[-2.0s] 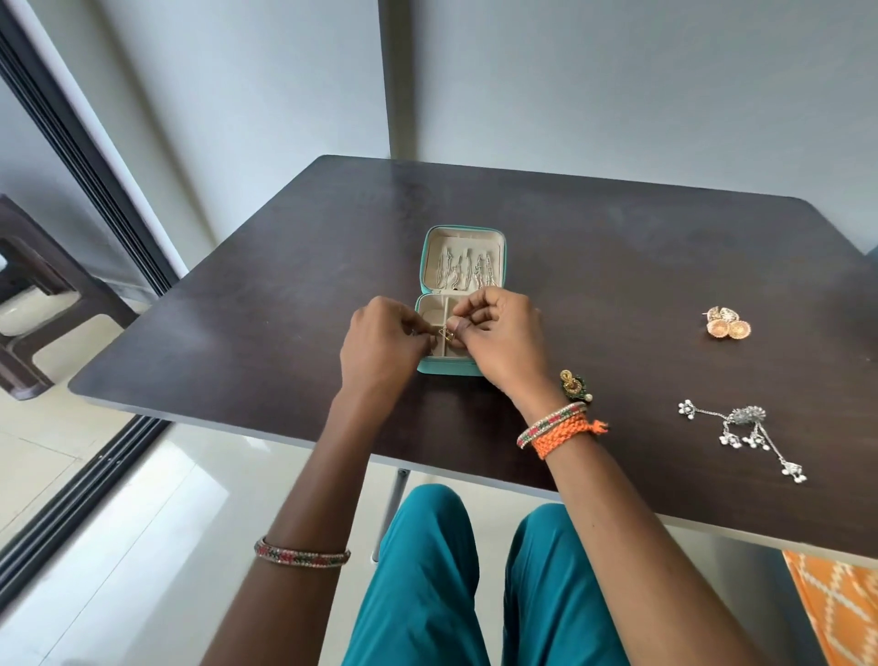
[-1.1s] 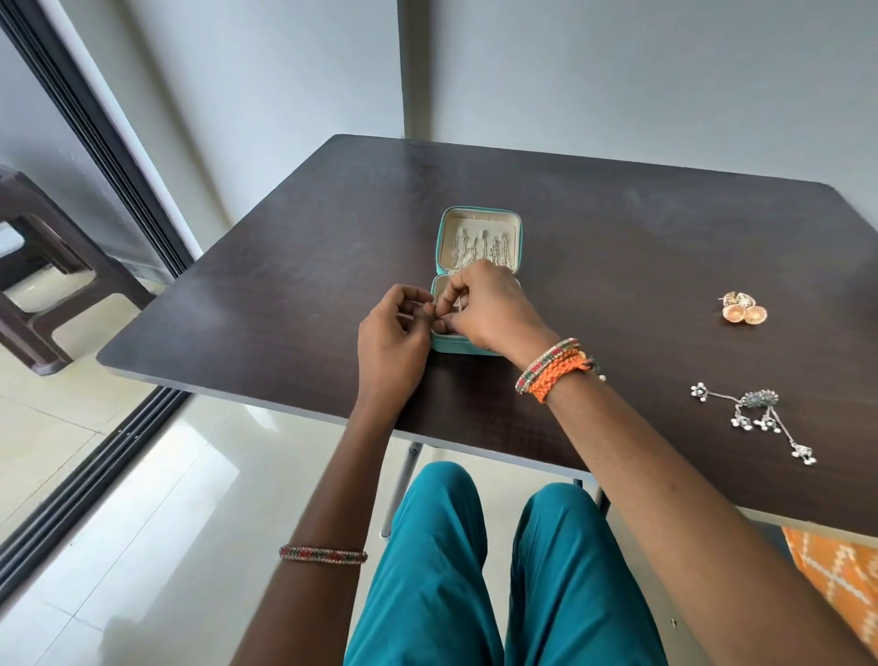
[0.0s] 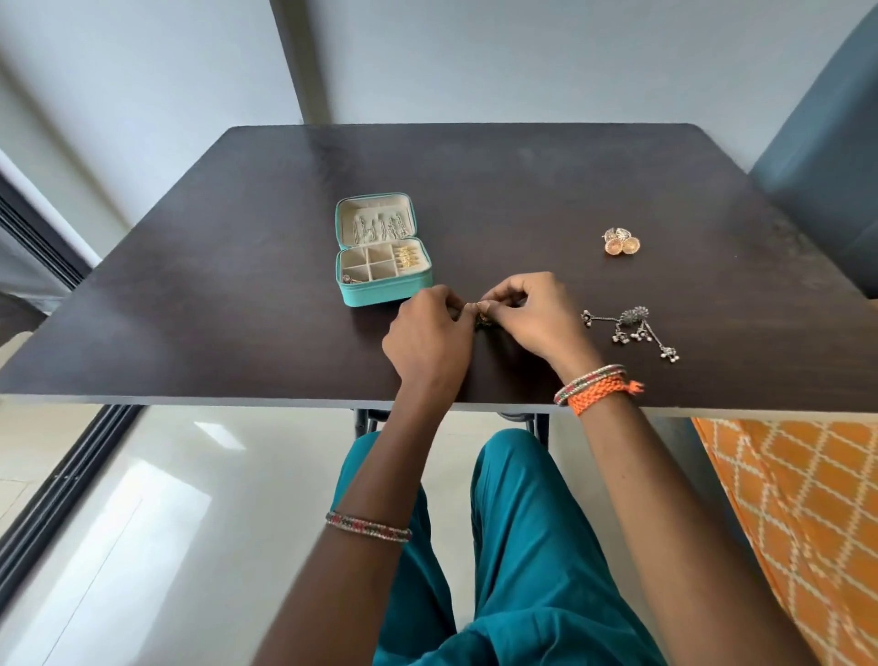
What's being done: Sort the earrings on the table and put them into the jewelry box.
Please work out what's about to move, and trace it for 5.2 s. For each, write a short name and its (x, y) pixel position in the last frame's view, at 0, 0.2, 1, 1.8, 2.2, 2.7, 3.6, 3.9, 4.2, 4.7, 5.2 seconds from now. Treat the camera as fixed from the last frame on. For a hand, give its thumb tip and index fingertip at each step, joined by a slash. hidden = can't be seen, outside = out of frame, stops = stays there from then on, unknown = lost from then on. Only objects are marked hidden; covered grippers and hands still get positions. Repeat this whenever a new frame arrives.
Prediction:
green and gold earring: (472, 315) (476, 314) (453, 277) (455, 292) (443, 292) (442, 282) (374, 287) (346, 244) (357, 259) (355, 266) hidden
green and gold earring: (486, 317) (487, 304) (473, 273) (487, 291) (479, 295) (477, 289) (417, 291) (380, 237) (381, 270) stops
left hand: (471, 299)/(461, 303) (474, 295)/(471, 300) (448, 268)/(462, 252) (451, 280)/(460, 265) (432, 270)/(455, 264) (456, 293)/(451, 269) (378, 283)/(373, 276) (348, 237)/(343, 238) (361, 248)/(352, 248) (356, 252)/(351, 256) (345, 251)/(340, 251)
right hand: (478, 301)/(480, 304) (486, 293)/(487, 297) (482, 270)/(467, 248) (493, 278)/(472, 267) (503, 294)/(460, 278) (473, 296)/(468, 277) (427, 284)/(427, 269) (389, 237)/(388, 228) (389, 270)/(389, 260) stops

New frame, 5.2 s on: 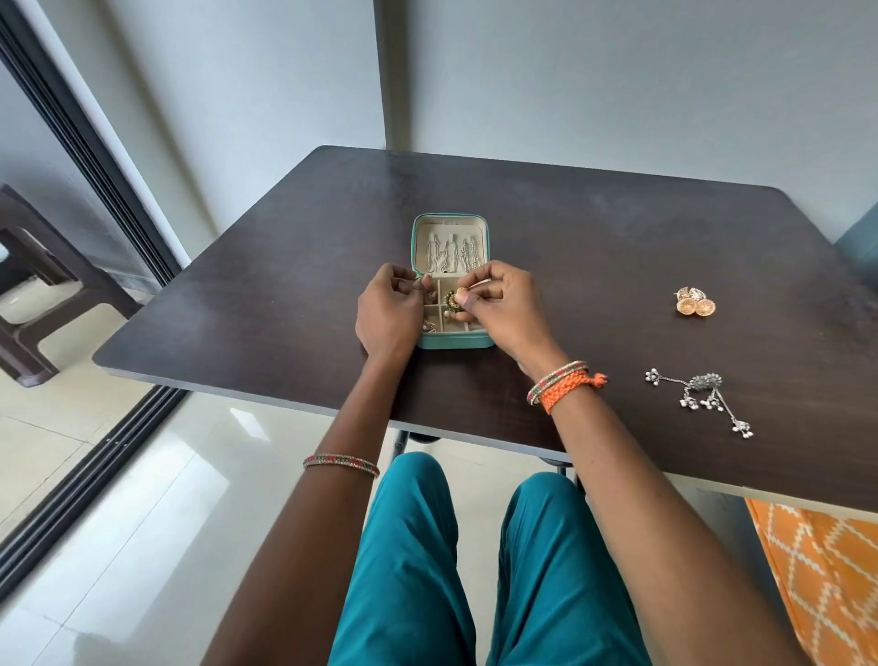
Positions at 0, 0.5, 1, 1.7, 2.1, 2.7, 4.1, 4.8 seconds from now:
green and gold earring: (454, 299) (427, 289) stops
silver dangling earring: (683, 386) (683, 386) (683, 386) (683, 386) (683, 386) (697, 393) (571, 316) (557, 337)
silver dangling earring: (723, 402) (723, 402) (723, 402) (723, 402) (723, 402) (729, 406) (607, 320) (619, 343)
left hand: (420, 278)/(415, 277) (404, 279)/(414, 281) (404, 280)/(412, 281) (422, 275)/(420, 268) (622, 322)/(623, 328) (702, 371)/(693, 373) (577, 273)/(581, 280) (563, 296)/(566, 286)
right hand: (459, 297)/(463, 291) (427, 290)/(427, 281) (428, 291)/(426, 280) (533, 290)/(540, 284) (706, 344)/(716, 339) (720, 378)/(716, 378) (616, 286)/(606, 266) (610, 315)/(592, 290)

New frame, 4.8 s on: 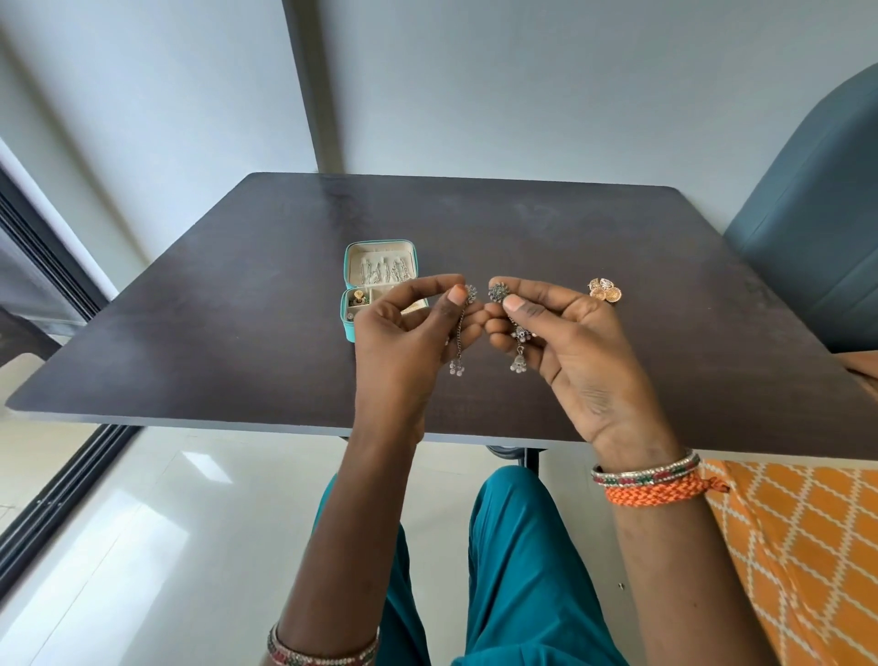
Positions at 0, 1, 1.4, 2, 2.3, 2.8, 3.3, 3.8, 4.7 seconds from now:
silver dangling earring: (461, 327) (477, 343) (473, 352) (430, 342) (373, 278) (383, 303) (391, 315) (391, 323) (380, 331)
silver dangling earring: (516, 327) (520, 347) (513, 357) (474, 340) (425, 277) (412, 305) (414, 307) (416, 310) (388, 318)
left hand: (462, 290)/(464, 281) (466, 321)/(479, 309) (473, 328)/(477, 320) (440, 317)/(438, 310) (377, 264)/(377, 261) (381, 296)/(383, 283) (388, 301)/(388, 301) (385, 310)/(380, 316) (349, 330)/(357, 312)
right hand: (507, 303)/(490, 283) (514, 323)/(501, 304) (509, 336)/(495, 316) (460, 318)/(451, 305) (414, 261)/(407, 250) (411, 292)/(407, 283) (415, 292)/(410, 283) (414, 294)/(410, 286) (375, 300)/(366, 292)

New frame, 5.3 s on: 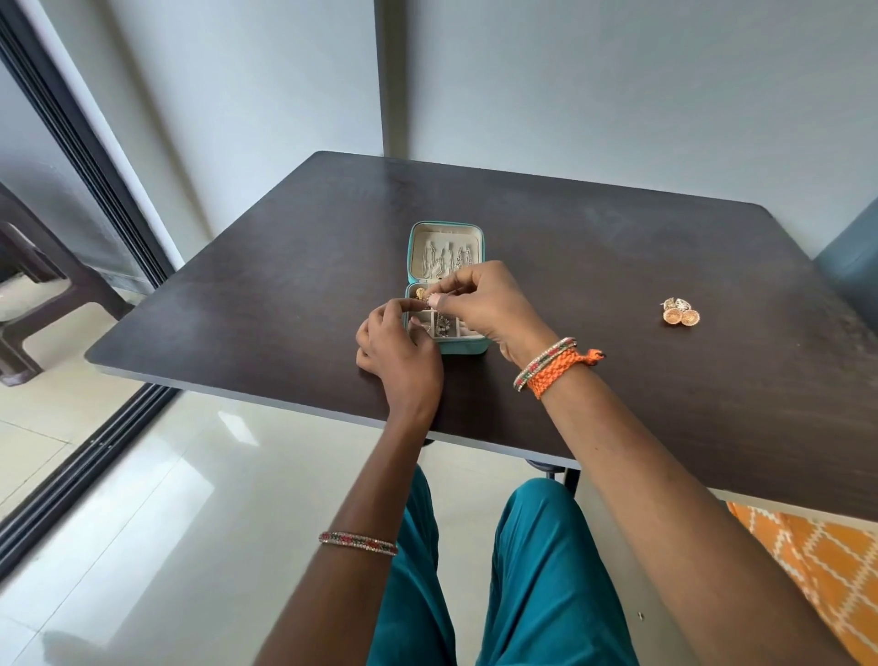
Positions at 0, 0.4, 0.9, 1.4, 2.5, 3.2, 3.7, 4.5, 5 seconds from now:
gold bell earring: (671, 312) (671, 312) (671, 312) (671, 312) (670, 317) (682, 318) (594, 346) (537, 364) (524, 356)
gold bell earring: (689, 313) (689, 313) (689, 313) (689, 313) (690, 318) (707, 322) (626, 345) (557, 349) (555, 361)
left hand: (410, 324)/(418, 306) (410, 324)/(421, 306) (410, 324)/(420, 306) (413, 317)/(420, 302) (667, 296)/(657, 304) (672, 303)/(673, 310) (597, 313)/(610, 324) (544, 316)/(544, 332) (520, 319)/(531, 331)
right hand: (429, 301)/(428, 295) (438, 318)/(438, 314) (445, 319)/(439, 315) (503, 288)/(512, 283) (687, 309)/(685, 311) (710, 310)/(713, 313) (634, 325)/(625, 328) (558, 346)/(558, 329) (574, 350)/(548, 326)

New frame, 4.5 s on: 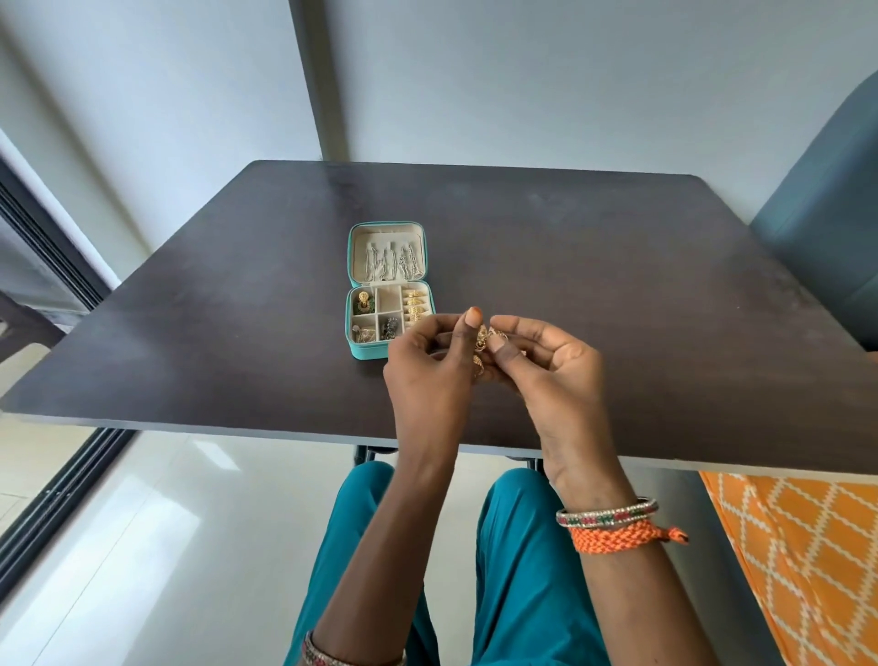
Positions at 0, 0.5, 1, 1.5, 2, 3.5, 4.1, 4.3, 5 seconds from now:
teal jewelry box: (388, 290) (388, 290) (388, 290) (388, 290) (388, 290) (388, 290) (388, 290) (388, 290) (444, 316)
gold bell earring: (477, 357) (463, 350) (455, 350) (413, 333) hidden (382, 306) hidden hidden hidden
gold bell earring: (494, 339) (494, 352) (485, 354) (449, 328) (444, 292) (389, 295) (382, 301) (383, 301) (456, 330)
left hand: (477, 308)/(481, 324) (454, 313)/(468, 324) (409, 315)/(448, 321) (414, 310)/(415, 306) (391, 279)/(397, 272) (342, 297)/(355, 286) (341, 297)/(355, 284) (341, 297)/(355, 284) (396, 330)/(407, 316)
right hand: (495, 337)/(494, 319) (512, 338)/(484, 318) (514, 345)/(480, 321) (451, 315)/(446, 297) (445, 287)/(444, 275) (391, 290)/(389, 283) (389, 292)/(395, 289) (391, 290)/(400, 282) (476, 270)/(472, 288)

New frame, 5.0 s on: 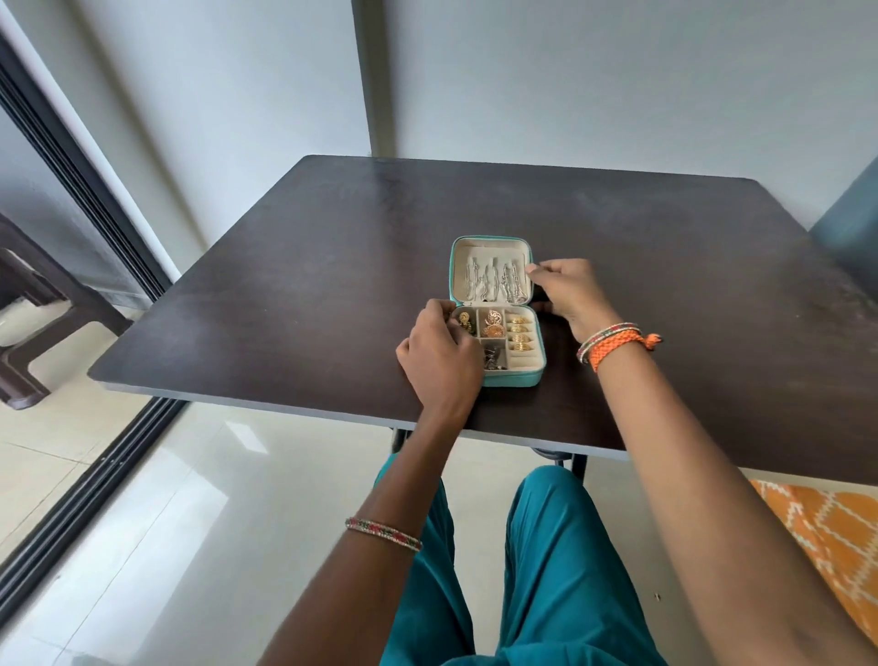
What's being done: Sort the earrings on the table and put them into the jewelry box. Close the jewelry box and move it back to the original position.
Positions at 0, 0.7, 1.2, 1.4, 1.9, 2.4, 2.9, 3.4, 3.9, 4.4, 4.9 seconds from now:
teal jewelry box: (494, 312) (516, 307) (519, 334) (519, 340) (517, 340) (518, 340) (520, 343) (526, 352) (527, 360) (528, 364) (531, 366)
left hand: (447, 323)/(458, 310) (453, 304)/(478, 291) (459, 297)/(485, 291) (467, 300)/(493, 296) (466, 302)/(498, 294) (477, 311)/(493, 306) (445, 309)/(454, 306) (465, 380)/(467, 392) (517, 400)/(513, 418) (510, 414)/(520, 409) (502, 376)/(498, 332)
right hand: (526, 268)/(520, 286) (558, 271)/(559, 248) (558, 315)/(565, 285) (564, 338)/(562, 309) (550, 326)/(552, 307) (525, 379)/(522, 296) (524, 377)/(525, 296) (521, 380)/(528, 303) (529, 384)/(541, 308) (522, 373)/(533, 374) (552, 382)/(550, 385)

